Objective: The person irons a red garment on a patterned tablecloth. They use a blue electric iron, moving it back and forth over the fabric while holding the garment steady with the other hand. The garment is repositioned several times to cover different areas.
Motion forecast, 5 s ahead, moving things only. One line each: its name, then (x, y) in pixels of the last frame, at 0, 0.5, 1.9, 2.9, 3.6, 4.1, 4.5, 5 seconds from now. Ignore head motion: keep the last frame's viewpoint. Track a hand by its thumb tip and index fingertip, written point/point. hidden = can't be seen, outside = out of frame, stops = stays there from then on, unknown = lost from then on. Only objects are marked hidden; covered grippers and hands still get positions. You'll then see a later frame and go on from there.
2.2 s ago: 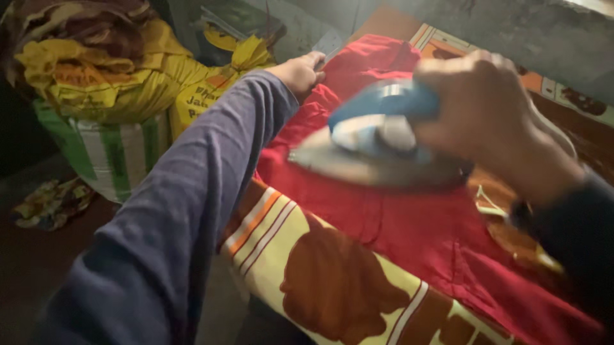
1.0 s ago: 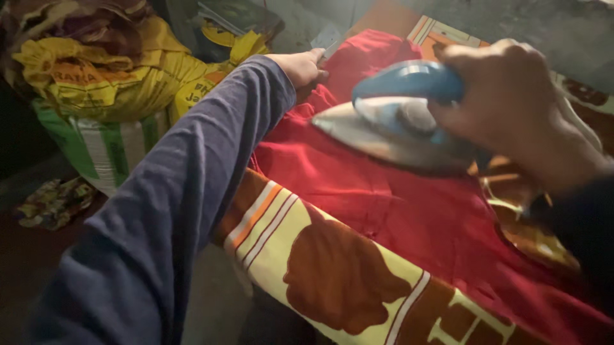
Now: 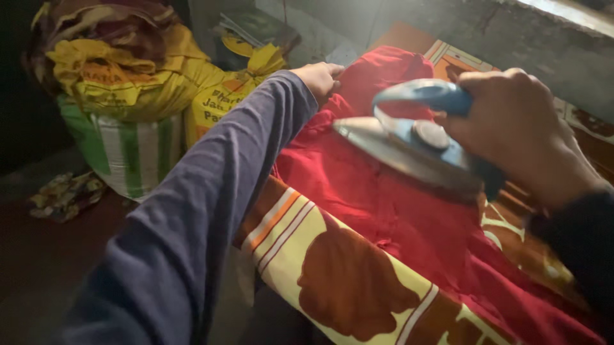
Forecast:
blue electric iron: (419, 139) (419, 168) (416, 139) (418, 179) (421, 161) (427, 169) (421, 143) (422, 130)
red garment: (398, 196) (399, 222) (400, 203) (398, 236) (394, 215) (398, 222) (397, 203) (389, 194)
left hand: (338, 84)/(351, 77) (336, 82)/(351, 78) (338, 85)/(362, 81) (341, 86)/(361, 83) (352, 68)/(347, 72) (350, 87)/(321, 61) (345, 81)/(330, 81) (338, 76)/(333, 82)
right hand: (434, 115)/(455, 105) (444, 141)/(462, 127) (443, 117)/(459, 107) (449, 149)/(457, 133) (447, 132)/(464, 124) (455, 146)/(472, 130) (443, 120)/(455, 108) (444, 108)/(457, 96)

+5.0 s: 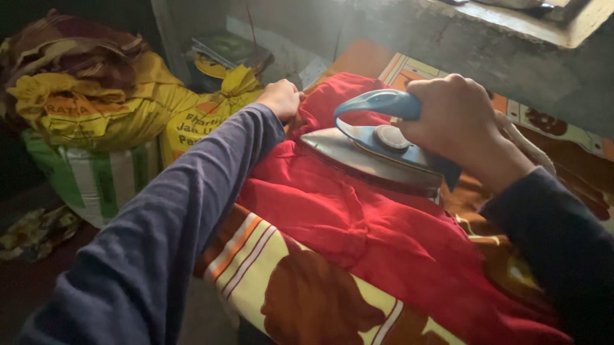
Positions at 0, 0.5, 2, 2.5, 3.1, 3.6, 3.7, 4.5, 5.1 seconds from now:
blue electric iron: (381, 144) (378, 140) (408, 181) (390, 150) (392, 146) (395, 148) (395, 141) (397, 177) (392, 158)
red garment: (365, 206) (360, 206) (355, 223) (361, 209) (362, 206) (364, 208) (365, 205) (357, 222) (362, 211)
right hand: (398, 122)/(409, 109) (392, 121)/(406, 106) (428, 161)/(443, 148) (405, 133)/(422, 119) (405, 124)/(422, 116) (413, 128)/(429, 115) (414, 122)/(425, 108) (427, 159)/(437, 146) (414, 143)/(422, 127)

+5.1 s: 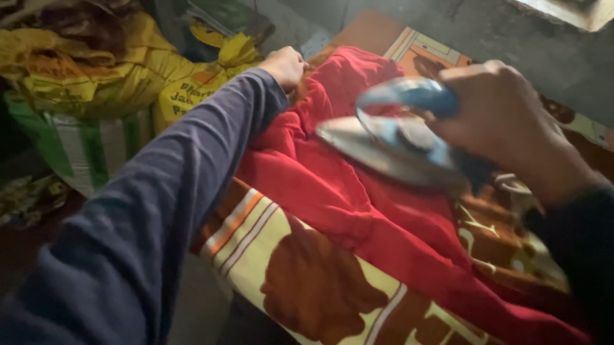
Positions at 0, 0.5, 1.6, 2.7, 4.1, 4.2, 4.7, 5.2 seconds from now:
blue electric iron: (403, 137) (401, 111) (548, 229) (550, 219) (532, 123) (529, 118) (553, 233) (543, 126)
right hand: (428, 122)/(438, 105) (424, 87)/(438, 77) (567, 197)/(581, 199) (582, 199)/(593, 201) (555, 106)/(573, 100) (556, 102)/(572, 97) (586, 201)/(607, 211) (572, 107)/(592, 107)

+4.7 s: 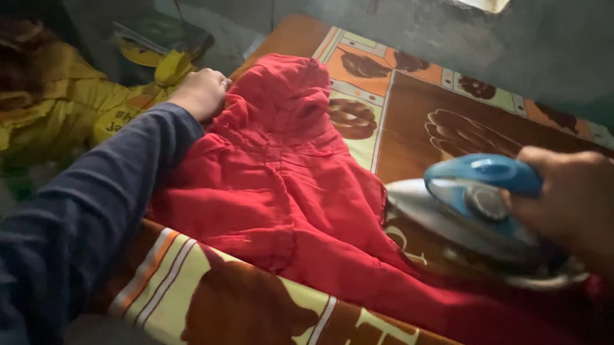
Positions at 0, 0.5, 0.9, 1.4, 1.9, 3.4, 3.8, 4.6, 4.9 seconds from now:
blue electric iron: (477, 211) (461, 108) (479, 236) (451, 106) (480, 209) (464, 114) (501, 226) (489, 225) (468, 150)
right hand: (498, 177)/(517, 183) (481, 88)/(498, 85) (508, 205)/(522, 203) (470, 83)/(489, 84) (493, 178)/(511, 177) (485, 97)/(501, 95) (515, 171)/(530, 171) (515, 200)/(520, 195) (492, 130)/(507, 128)

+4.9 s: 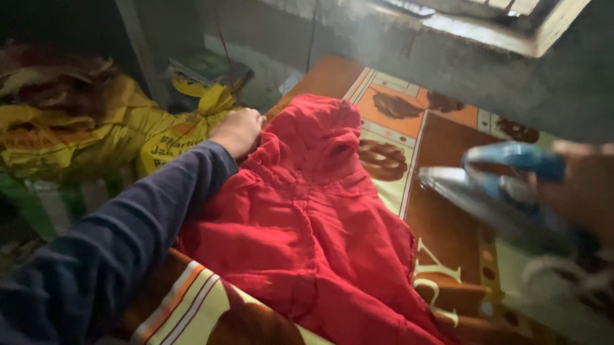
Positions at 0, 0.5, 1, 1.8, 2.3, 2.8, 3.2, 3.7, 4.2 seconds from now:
blue electric iron: (504, 196) (508, 232) (510, 166) (481, 159) (488, 214) (485, 173) (488, 217) (489, 183) (492, 173)
left hand: (262, 119)/(257, 125) (261, 118)/(256, 125) (262, 117)/(257, 124) (262, 117)/(256, 124) (356, 202)/(346, 199) (353, 197)/(333, 193) stops
right hand: (530, 177)/(548, 176) (536, 210)/(549, 210) (529, 148)/(547, 139) (506, 141)/(524, 136) (511, 195)/(535, 190) (512, 162)/(530, 156) (515, 198)/(533, 191) (517, 168)/(535, 162) (516, 152)/(532, 148)

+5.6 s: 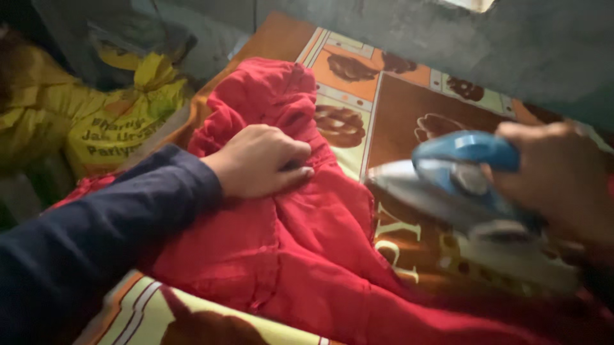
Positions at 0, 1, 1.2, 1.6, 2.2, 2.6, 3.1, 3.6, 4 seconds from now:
blue electric iron: (456, 185) (491, 205) (479, 142) (485, 184) (480, 161) (480, 175) (477, 168) (472, 139) (486, 205)
left hand: (311, 174)/(291, 168) (310, 157)/(289, 157) (307, 158)/(290, 159) (308, 162)/(296, 158) (310, 162)/(299, 155) (309, 163)/(293, 159) (305, 160)/(290, 155) (309, 171)/(312, 128) (307, 174)/(310, 130)
right hand: (487, 165)/(505, 155) (502, 186)/(520, 178) (488, 123)/(520, 122) (500, 163)/(518, 158) (494, 141)/(519, 136) (491, 157)/(512, 148) (490, 150)/(520, 149) (478, 121)/(517, 118) (505, 183)/(520, 176)

